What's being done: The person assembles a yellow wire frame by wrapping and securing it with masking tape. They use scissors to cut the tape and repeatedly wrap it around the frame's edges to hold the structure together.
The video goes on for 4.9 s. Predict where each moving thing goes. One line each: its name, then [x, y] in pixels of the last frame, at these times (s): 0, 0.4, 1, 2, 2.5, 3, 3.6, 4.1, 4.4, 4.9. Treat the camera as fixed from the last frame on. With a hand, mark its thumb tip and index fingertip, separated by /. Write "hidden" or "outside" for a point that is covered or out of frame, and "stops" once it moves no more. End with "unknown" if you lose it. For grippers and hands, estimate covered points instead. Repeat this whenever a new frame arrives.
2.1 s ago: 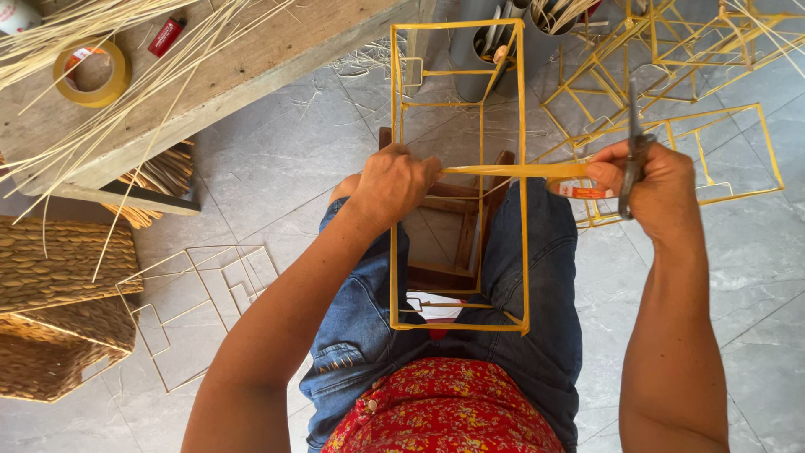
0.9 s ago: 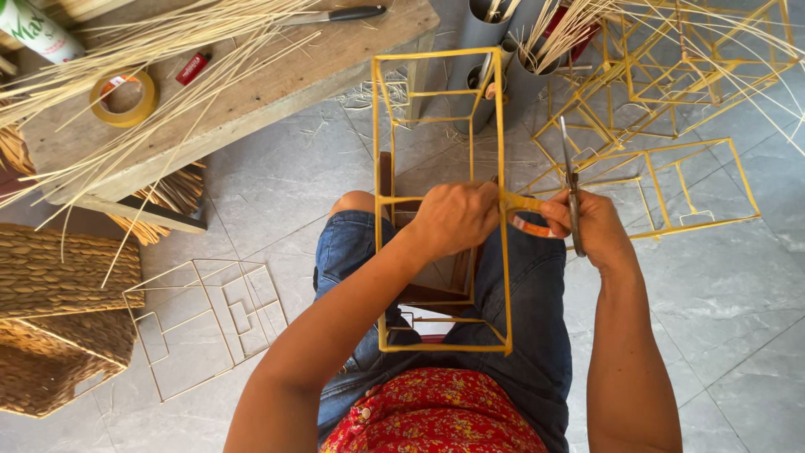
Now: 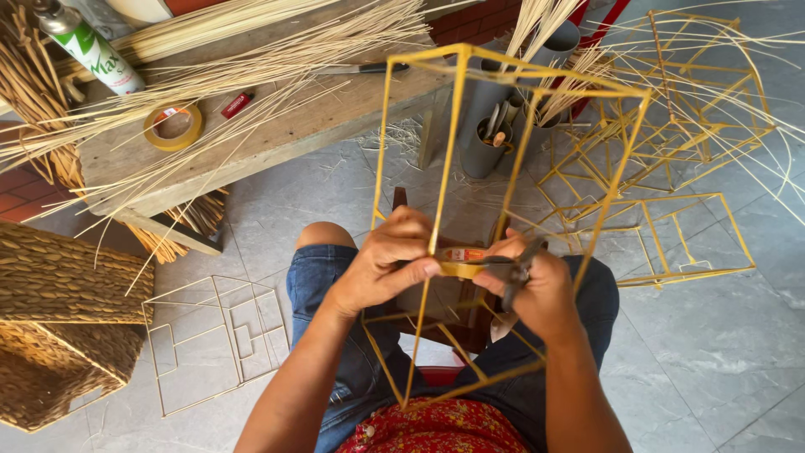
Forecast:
yellow taped wire frame: [497, 214] [490, 240] [485, 227] [487, 230] [479, 228] [486, 228] [485, 235] [487, 237] [491, 228] [475, 236]
thin yellow tape roll: [463, 262] [435, 265] [701, 308] [609, 280] [578, 282] [565, 291] [579, 297] [603, 286] stops
large metal scissors: [518, 268] [447, 271] [739, 315] [656, 292] [651, 310] [652, 310] [660, 304] [677, 292] [658, 287] [662, 284]
left hand: [438, 271]/[437, 267] [394, 262]/[404, 250] [384, 255]/[385, 257] [394, 259]/[392, 253] [419, 260]/[400, 254] [466, 267]/[490, 239] [552, 278]/[572, 262] [561, 287]/[584, 270] [588, 282]/[574, 276] [599, 296]/[566, 292]
right hand: [474, 280]/[489, 266] [438, 289]/[454, 263] [653, 314]/[665, 285] [612, 281]/[627, 273] [601, 294]/[603, 291] [599, 292]/[595, 293] [609, 294]/[607, 288] [622, 281]/[630, 274] [607, 280]/[609, 275] [616, 295]/[609, 284]

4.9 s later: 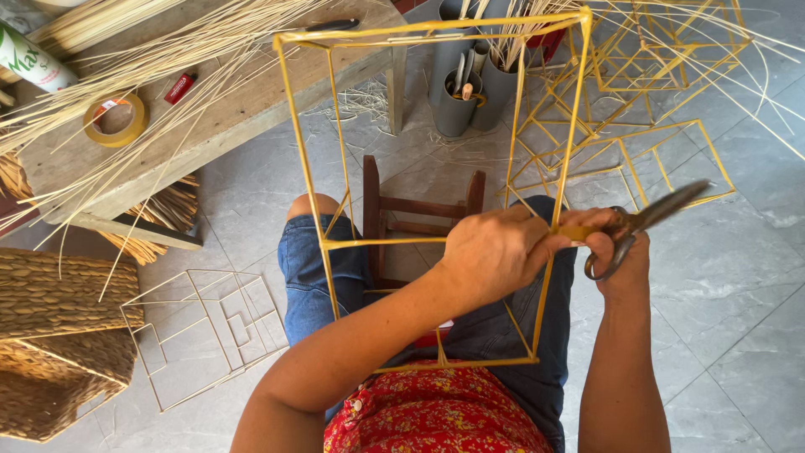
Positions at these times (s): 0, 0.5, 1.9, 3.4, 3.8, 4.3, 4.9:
yellow taped wire frame: [434, 195] [510, 233] [449, 200] [445, 192] [452, 198] [435, 190] [408, 193]
thin yellow tape roll: [576, 234] [528, 291] [621, 252] [511, 249] [519, 262] [531, 240] [504, 215]
large metal scissors: [639, 223] [597, 278] [650, 254] [555, 264] [562, 271] [604, 253] [630, 254]
left hand: [566, 243]/[534, 243] [511, 268]/[455, 265] [378, 233]/[382, 229] [429, 226]/[449, 193] [502, 236]/[497, 231] [534, 192]/[548, 179] [477, 208]/[492, 197]
right hand: [591, 240]/[586, 229] [545, 292]/[555, 270] [596, 255]/[612, 238] [514, 257]/[510, 262] [519, 265]/[516, 271] [554, 250]/[554, 250] [566, 257]/[585, 247]

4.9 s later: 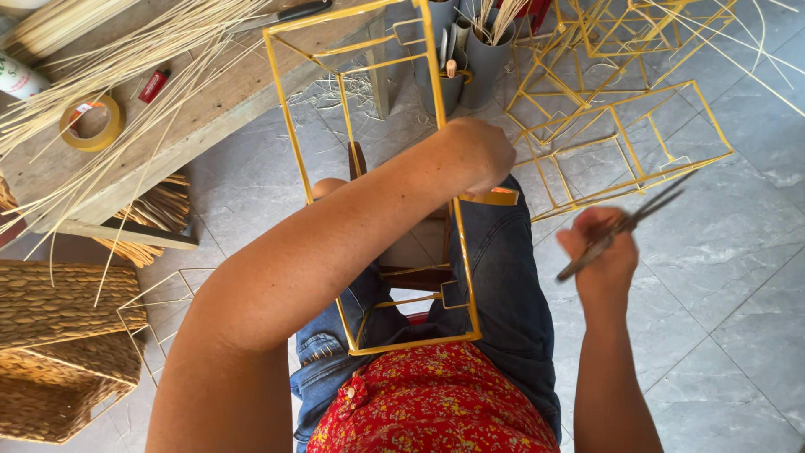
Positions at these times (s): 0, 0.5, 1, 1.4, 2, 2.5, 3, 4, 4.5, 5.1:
yellow taped wire frame: [377, 182] [377, 182] [377, 182] [377, 182] [377, 182] [377, 182] [395, 179] [504, 148] [656, 112] [642, 110]
thin yellow tape roll: [491, 195] [513, 188] [518, 190] [517, 189] [519, 187] [580, 92] [346, 88] [264, 219] [274, 219] [283, 214]
large metal scissors: [623, 226] [497, 268] [497, 258] [501, 271] [494, 252] [518, 210] [472, 162] [727, 241] outside [780, 203]
left hand: [462, 190]/[476, 177] [480, 183]/[494, 184] [485, 180]/[492, 185] [481, 180]/[496, 184] [481, 181]/[495, 183] [550, 123]/[563, 117] [361, 149]/[358, 137] [289, 244]/[286, 241] [297, 243]/[293, 239] [304, 240]/[301, 240]
right hand: [557, 234]/[576, 222] [472, 282]/[481, 291] [472, 261]/[483, 277] [477, 283]/[487, 294] [469, 247]/[479, 270] [494, 219]/[490, 226] [457, 182]/[458, 166] [633, 249]/[618, 212] [802, 230]/[790, 215] [729, 196]/[727, 185]

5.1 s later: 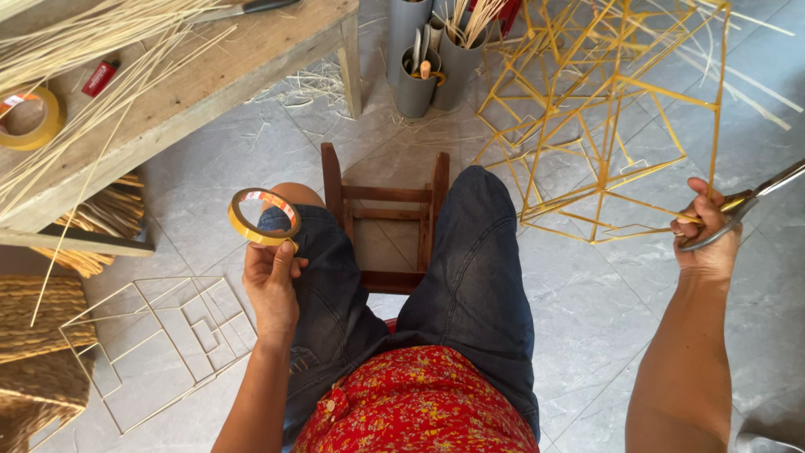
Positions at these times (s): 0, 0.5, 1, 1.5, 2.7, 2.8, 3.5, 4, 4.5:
yellow taped wire frame: [623, 113] [612, 112] [587, 164] stops
bare pale wire frame: [157, 350] [157, 350] [157, 350] [157, 350] [160, 254] [209, 247] [352, 233] [427, 219] [414, 229]
thin yellow tape roll: [264, 215] [257, 209] [183, 239] [152, 339] [303, 414] [361, 398] [504, 436] [433, 374] [404, 348]
large metal scissors: [742, 203] [740, 230] [588, 224] [520, 199] [502, 198] [494, 176] [601, 166] [584, 282] [533, 277]
left hand: [287, 242]/[284, 242] [283, 236]/[278, 233] [214, 263]/[205, 261] [173, 353]/[168, 354] [230, 422]/[210, 420] [277, 405]/[279, 403] [418, 419]/[417, 421] [390, 370]/[401, 362] [365, 353]/[373, 342]
right hand: [697, 195]/[695, 185] [737, 206]/[737, 198] [582, 190]/[580, 188] [478, 209]/[474, 205] [451, 216]/[438, 200] [435, 199]/[421, 181] [513, 183]/[510, 160] [521, 263]/[512, 258] [486, 272]/[478, 266]

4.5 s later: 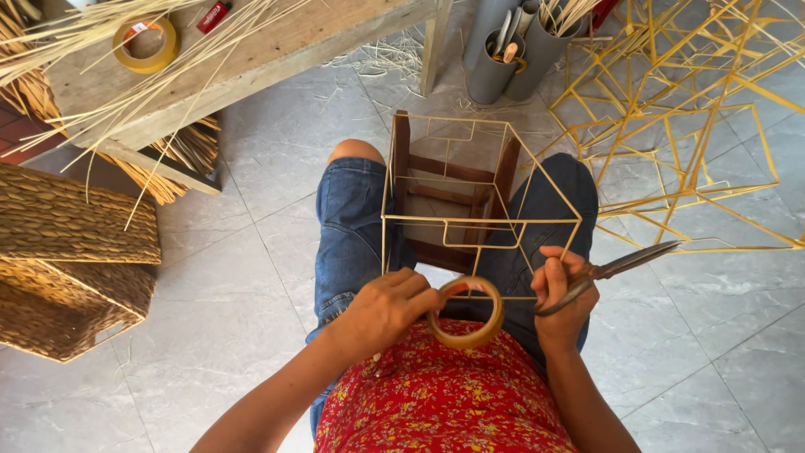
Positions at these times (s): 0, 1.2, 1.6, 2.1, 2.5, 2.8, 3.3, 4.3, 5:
bare pale wire frame: [478, 211] [459, 201] [465, 202] [478, 208] [485, 209] [491, 208] [503, 203] [461, 211] [460, 248]
thin yellow tape roll: [465, 312] [477, 259] [483, 247] [644, 273] [643, 261] [638, 250] [609, 250] [579, 257] [497, 260]
large metal scissors: [601, 273] [596, 276] [595, 257] [748, 290] [732, 292] [702, 270] [691, 260] [648, 249] [562, 218]
left hand: [426, 310]/[438, 301] [371, 226]/[362, 210] [392, 222]/[399, 211] [386, 235]/[400, 228] [384, 236]/[397, 225] [388, 233]/[390, 222] [457, 238]/[453, 231] [564, 259]/[545, 254] [458, 260]/[423, 260]
right hand: [552, 261]/[544, 253] [524, 281]/[501, 270] [526, 261]/[505, 255] [686, 292]/[677, 264] [656, 273]/[672, 260] [635, 256]/[649, 245] [627, 251]/[631, 243] [605, 259]/[594, 251] [526, 251]/[525, 235]

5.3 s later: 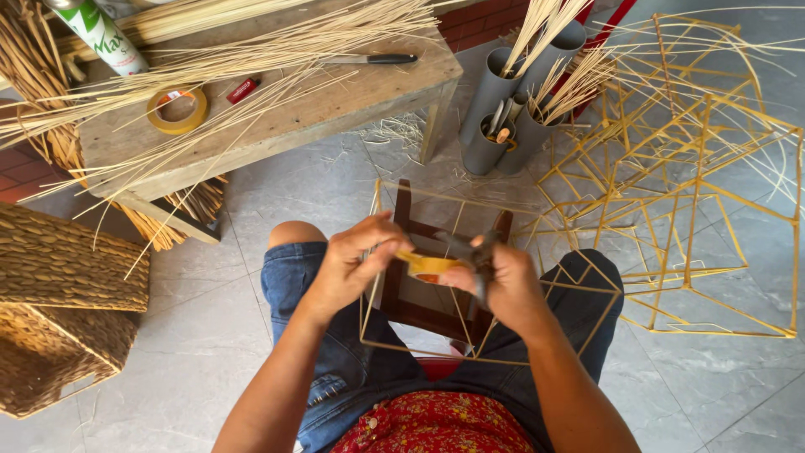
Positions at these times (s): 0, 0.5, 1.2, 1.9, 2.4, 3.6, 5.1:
bare pale wire frame: [484, 277] [465, 278] [463, 275] [465, 275] [468, 270] [457, 276] [474, 307]
thin yellow tape roll: [434, 267] [436, 277] [638, 294] [618, 290] [590, 279] [595, 292] [415, 337]
large metal scissors: [475, 260] [521, 233] [700, 309] [658, 294] [661, 294] [647, 299] [427, 354]
left hand: [397, 246]/[405, 247] [369, 271]/[375, 265] [350, 281]/[350, 276] [358, 286]/[364, 276] [470, 279]/[447, 277] [583, 282]/[577, 274] [397, 335]/[400, 327]
right hand: [446, 281]/[462, 267] [465, 272]/[463, 278] [650, 304]/[665, 295] [616, 290]/[629, 279] [611, 288]/[620, 291] [605, 294]/[605, 294] [428, 377]/[436, 330]

